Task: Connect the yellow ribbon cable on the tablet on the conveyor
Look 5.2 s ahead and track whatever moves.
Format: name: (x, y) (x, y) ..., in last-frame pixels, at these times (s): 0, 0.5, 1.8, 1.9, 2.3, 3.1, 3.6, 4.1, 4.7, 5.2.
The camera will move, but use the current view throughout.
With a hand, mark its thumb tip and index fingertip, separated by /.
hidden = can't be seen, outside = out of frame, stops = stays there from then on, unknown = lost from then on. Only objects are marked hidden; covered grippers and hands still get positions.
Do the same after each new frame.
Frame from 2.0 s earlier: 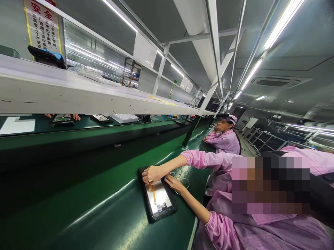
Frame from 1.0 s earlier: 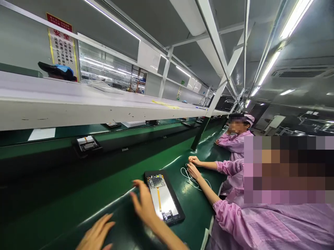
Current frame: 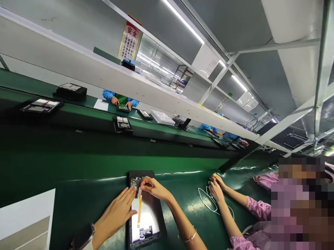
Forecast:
left hand: (134, 211)/(137, 193) (134, 212)/(139, 194) (136, 213)/(146, 197) (136, 213)/(146, 197) (134, 213)/(146, 198) (136, 211)/(142, 198) (135, 210)/(142, 197) (137, 212)/(142, 194) (133, 213)/(140, 197) (134, 213)/(140, 194)
right hand: (140, 187)/(142, 190) (146, 181)/(145, 183) (146, 221)/(142, 203) (147, 221)/(142, 205) (146, 183)/(146, 185) (140, 190)/(140, 191) (140, 190)/(140, 192) (137, 193)/(140, 192) (142, 191)/(140, 193) (139, 191)/(140, 192)

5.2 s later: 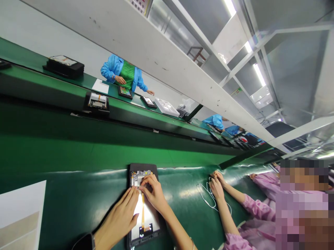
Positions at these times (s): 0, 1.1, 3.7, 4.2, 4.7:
left hand: (133, 208)/(141, 190) (137, 203)/(144, 188) unknown
right hand: (140, 186)/(141, 188) (138, 176)/(141, 164) unknown

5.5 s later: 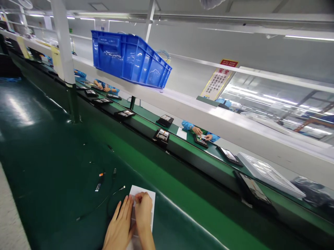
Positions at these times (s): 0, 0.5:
left hand: (127, 217)/(135, 200) (137, 218)/(134, 198)

